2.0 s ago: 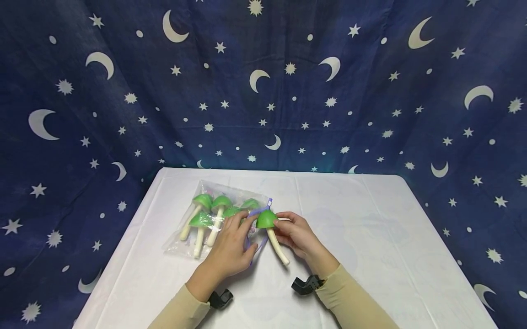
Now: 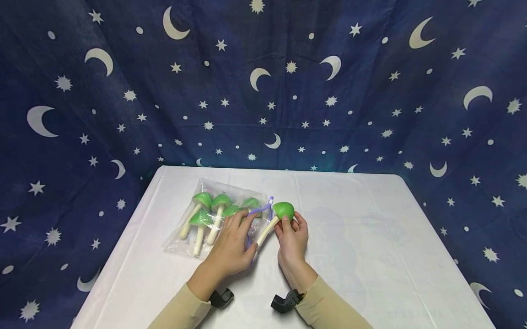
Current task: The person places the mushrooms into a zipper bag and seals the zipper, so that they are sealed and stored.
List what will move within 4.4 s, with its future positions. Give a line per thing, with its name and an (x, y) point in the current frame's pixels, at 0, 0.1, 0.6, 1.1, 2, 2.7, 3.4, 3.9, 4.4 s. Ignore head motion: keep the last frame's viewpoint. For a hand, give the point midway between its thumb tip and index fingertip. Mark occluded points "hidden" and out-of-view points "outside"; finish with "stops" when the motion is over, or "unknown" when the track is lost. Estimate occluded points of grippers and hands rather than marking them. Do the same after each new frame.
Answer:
green-capped toy mushroom: (278, 218) (275, 219) (256, 227) (256, 227) (256, 230) (256, 231) (256, 232) (255, 229) (254, 227)
right hand: (291, 216) (288, 217) (270, 226) (268, 226) (274, 220) (276, 218) (273, 216) (275, 219) (276, 221)

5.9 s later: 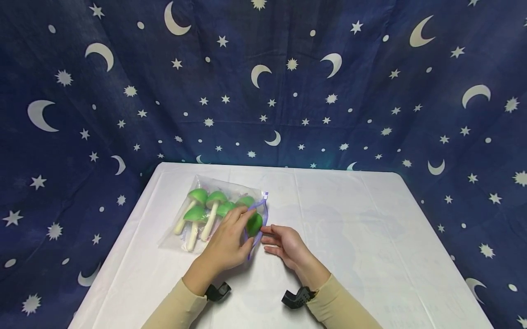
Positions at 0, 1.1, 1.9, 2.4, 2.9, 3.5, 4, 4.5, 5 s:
green-capped toy mushroom: (254, 225) (263, 214) (267, 209) (272, 207) (273, 208) (274, 219) (276, 221) stops
clear zipper bag of mushrooms with purple seal: (216, 218) (229, 220) (240, 220) (246, 221) (257, 224) (264, 231) (265, 233) (265, 235) (268, 237)
left hand: (255, 226) (269, 220) (277, 216) (284, 216) (278, 203) (293, 186) (299, 177) (299, 183) (302, 189)
right hand: (268, 230) (273, 220) (280, 214) (283, 216) (289, 218) (298, 222) (301, 227) (302, 228) (305, 230)

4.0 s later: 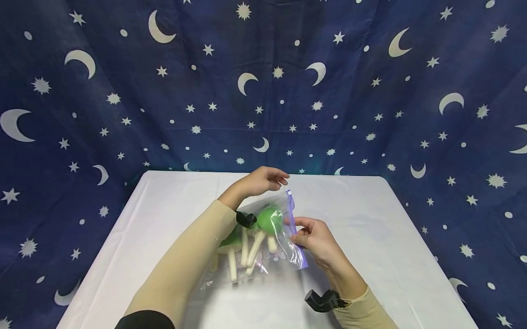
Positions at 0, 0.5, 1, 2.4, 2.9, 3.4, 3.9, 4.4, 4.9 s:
green-capped toy mushroom: (265, 228) (266, 228) (268, 230) (278, 233) (285, 232) (288, 233) (293, 234) stops
clear zipper bag of mushrooms with purple seal: (254, 240) (254, 242) (257, 244) (265, 242) (268, 242) stops
left hand: (287, 183) (288, 189) (290, 195) (275, 180) (280, 183) stops
right hand: (289, 233) (291, 234) (294, 236) (310, 235) (313, 230) (316, 231) (314, 222) (310, 194) (290, 185)

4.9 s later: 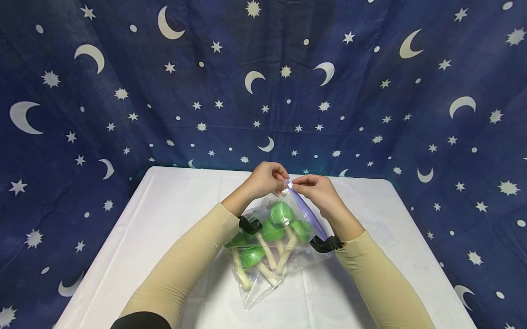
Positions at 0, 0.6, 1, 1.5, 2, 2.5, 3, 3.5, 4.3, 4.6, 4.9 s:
green-capped toy mushroom: (297, 235) (297, 235) (297, 235) (296, 234) (295, 233) (293, 233) (292, 232) (288, 230) (283, 227) stops
clear zipper bag of mushrooms with purple seal: (274, 242) (273, 242) (273, 242) (273, 242) (272, 240) (270, 240) (268, 240) (266, 239) stops
left hand: (288, 183) (289, 183) (289, 184) (289, 182) (285, 180) (281, 178) (275, 176) (268, 175) (261, 171) stops
right hand: (295, 186) (291, 186) (292, 189) (290, 189) (288, 192) (289, 196) (290, 201) (290, 204) (296, 212) stops

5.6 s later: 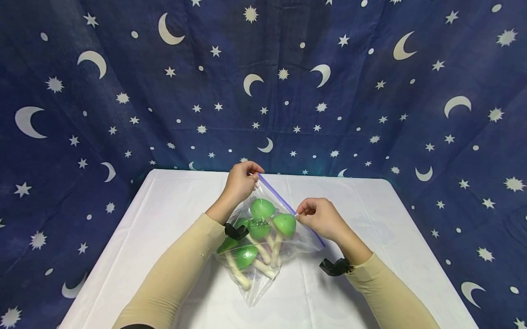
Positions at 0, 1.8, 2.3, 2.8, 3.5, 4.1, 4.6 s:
green-capped toy mushroom: (282, 230) (282, 234) (272, 222) (271, 222) (271, 226) (274, 229) hidden
clear zipper bag of mushrooms with purple seal: (263, 239) (263, 241) (254, 228) (253, 228) (253, 232) (255, 234) hidden
left hand: (261, 174) (261, 179) (250, 168) (246, 170) (248, 173) (251, 177) unknown
right hand: (299, 218) (299, 222) (300, 222) (305, 229) (311, 236) (314, 239) unknown

